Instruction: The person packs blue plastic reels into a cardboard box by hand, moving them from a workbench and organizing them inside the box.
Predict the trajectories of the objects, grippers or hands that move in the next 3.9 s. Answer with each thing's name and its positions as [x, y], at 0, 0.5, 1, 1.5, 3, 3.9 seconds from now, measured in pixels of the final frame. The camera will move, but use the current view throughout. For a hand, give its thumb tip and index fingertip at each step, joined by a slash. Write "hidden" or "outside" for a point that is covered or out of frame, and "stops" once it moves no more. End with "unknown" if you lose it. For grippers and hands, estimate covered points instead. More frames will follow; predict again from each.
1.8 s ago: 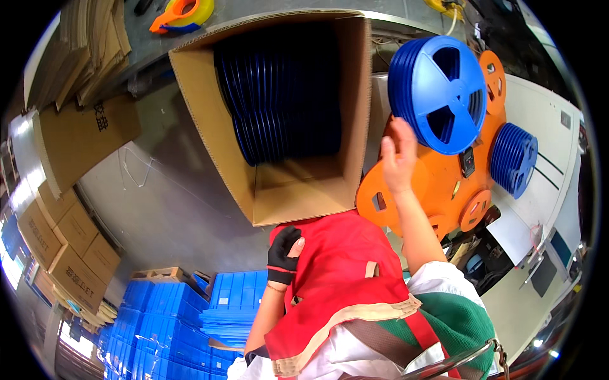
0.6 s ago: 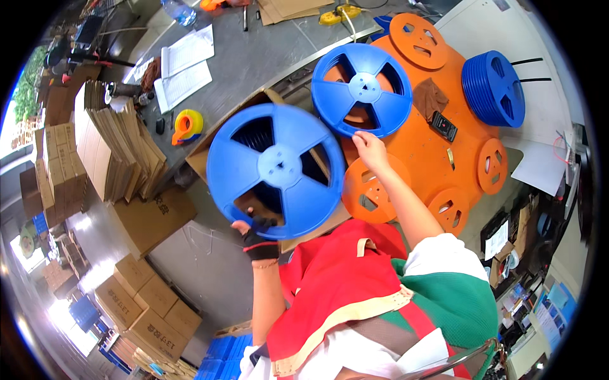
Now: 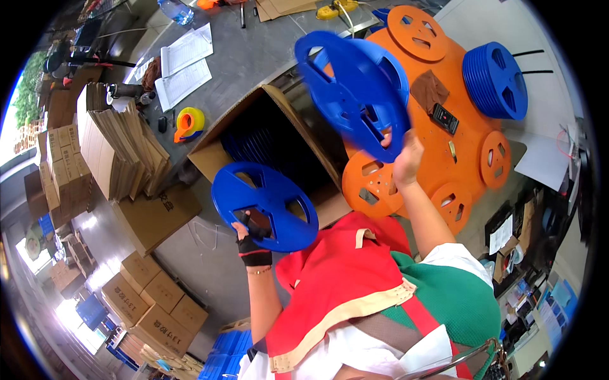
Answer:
bunch of blue plastic reels: [265, 206] [282, 193] [273, 229] [276, 204] [269, 216] [274, 217]
blue plastic reel: [353, 95] [284, 175] hidden hidden hidden hidden
blue plastic reel: [371, 81] [371, 81] [364, 85] [314, 169] hidden hidden
blue plastic reel: hidden hidden hidden [362, 84] [286, 194] hidden
blue plastic reel: hidden hidden hidden hidden [359, 87] [333, 128]
left hand: [229, 223]/[246, 211] [222, 220]/[248, 211] [237, 230]/[253, 224] [237, 232]/[262, 210] [253, 242]/[262, 234] [252, 239]/[263, 228]
right hand: [412, 129]/[393, 129] [349, 148]/[341, 155] [353, 136]/[358, 124] [367, 164]/[357, 171] [347, 164]/[343, 171] [400, 143]/[388, 147]

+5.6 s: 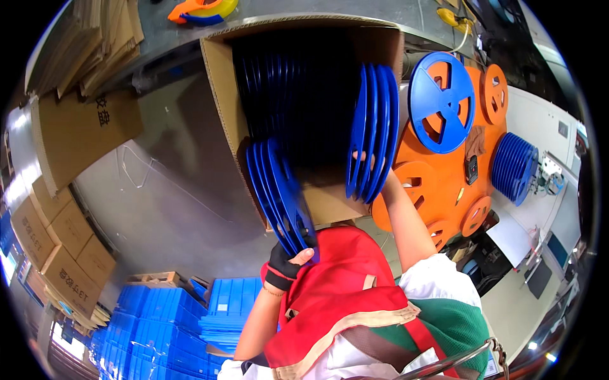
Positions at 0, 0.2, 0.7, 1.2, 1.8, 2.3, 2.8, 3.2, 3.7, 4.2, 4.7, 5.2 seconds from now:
bunch of blue plastic reels: [281, 198] [273, 201] [271, 197] [272, 196] [285, 190] [339, 192] [375, 176] [403, 132] [388, 98] [376, 95] [375, 93] hidden
bunch of blue plastic reels: [372, 133] [373, 116] [371, 111] [367, 91] hidden hidden hidden hidden hidden hidden hidden hidden
left hand: [312, 249]/[305, 232] [301, 252]/[294, 235] [301, 248]/[295, 233] [303, 243]/[295, 229] [309, 249]/[305, 227] [250, 129]/[231, 110] [337, 91]/[347, 76] [336, 92]/[342, 75] [332, 89]/[340, 76] [334, 92]/[342, 77] [333, 91]/[341, 76] [325, 89]/[334, 73]
right hand: [364, 150]/[353, 137] [363, 124]/[353, 116] [367, 107]/[355, 103] [385, 104]/[369, 99] [304, 258]/[302, 233] [339, 250]/[345, 253] [380, 245]/[374, 238] [415, 220]/[399, 195] [405, 149]/[388, 138] [393, 131]/[382, 119] [383, 130]/[380, 119] [368, 146]/[382, 133]

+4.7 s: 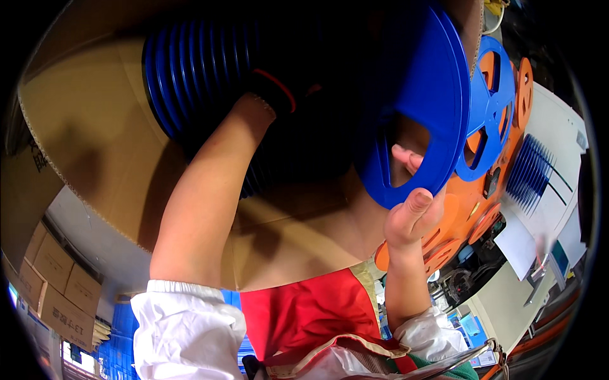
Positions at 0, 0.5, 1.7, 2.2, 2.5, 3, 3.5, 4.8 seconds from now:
open cardboard box: [243, 133] [243, 133] [207, 232] [194, 236] stops
blue plastic reel: hidden hidden hidden hidden hidden [131, 234] [130, 237] [139, 221]
left hand: [320, 82]/[333, 59] [306, 82]/[322, 55] [132, 301]/[128, 298] [156, 296]/[141, 296] [160, 208]/[140, 199] [183, 213]/[164, 201] [186, 206]/[167, 194] [180, 210]/[159, 199]
right hand: [431, 197]/[414, 155] [389, 211]/[419, 188] [240, 148]/[245, 130] [174, 180]/[170, 171] [168, 164]/[163, 160] [149, 248]/[138, 245] [143, 254]/[134, 245] [154, 243]/[149, 239]

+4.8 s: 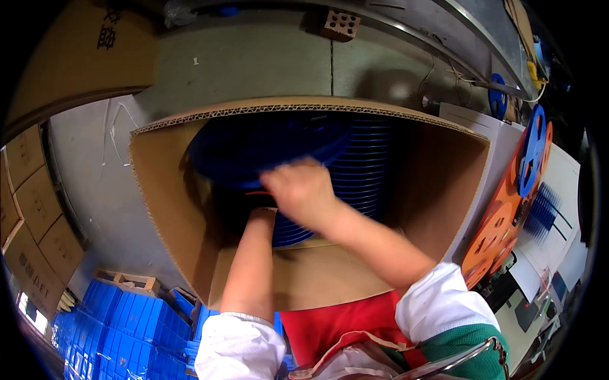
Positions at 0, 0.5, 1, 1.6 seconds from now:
blue plastic reel: [269, 152] [281, 190] hidden hidden
left hand: [287, 171]/[265, 149] [285, 199]/[264, 176] [286, 165]/[264, 142] [287, 162]/[267, 141]
right hand: [278, 190]/[273, 181] [289, 268]/[276, 249] [298, 204]/[292, 191] [307, 117]/[295, 105]

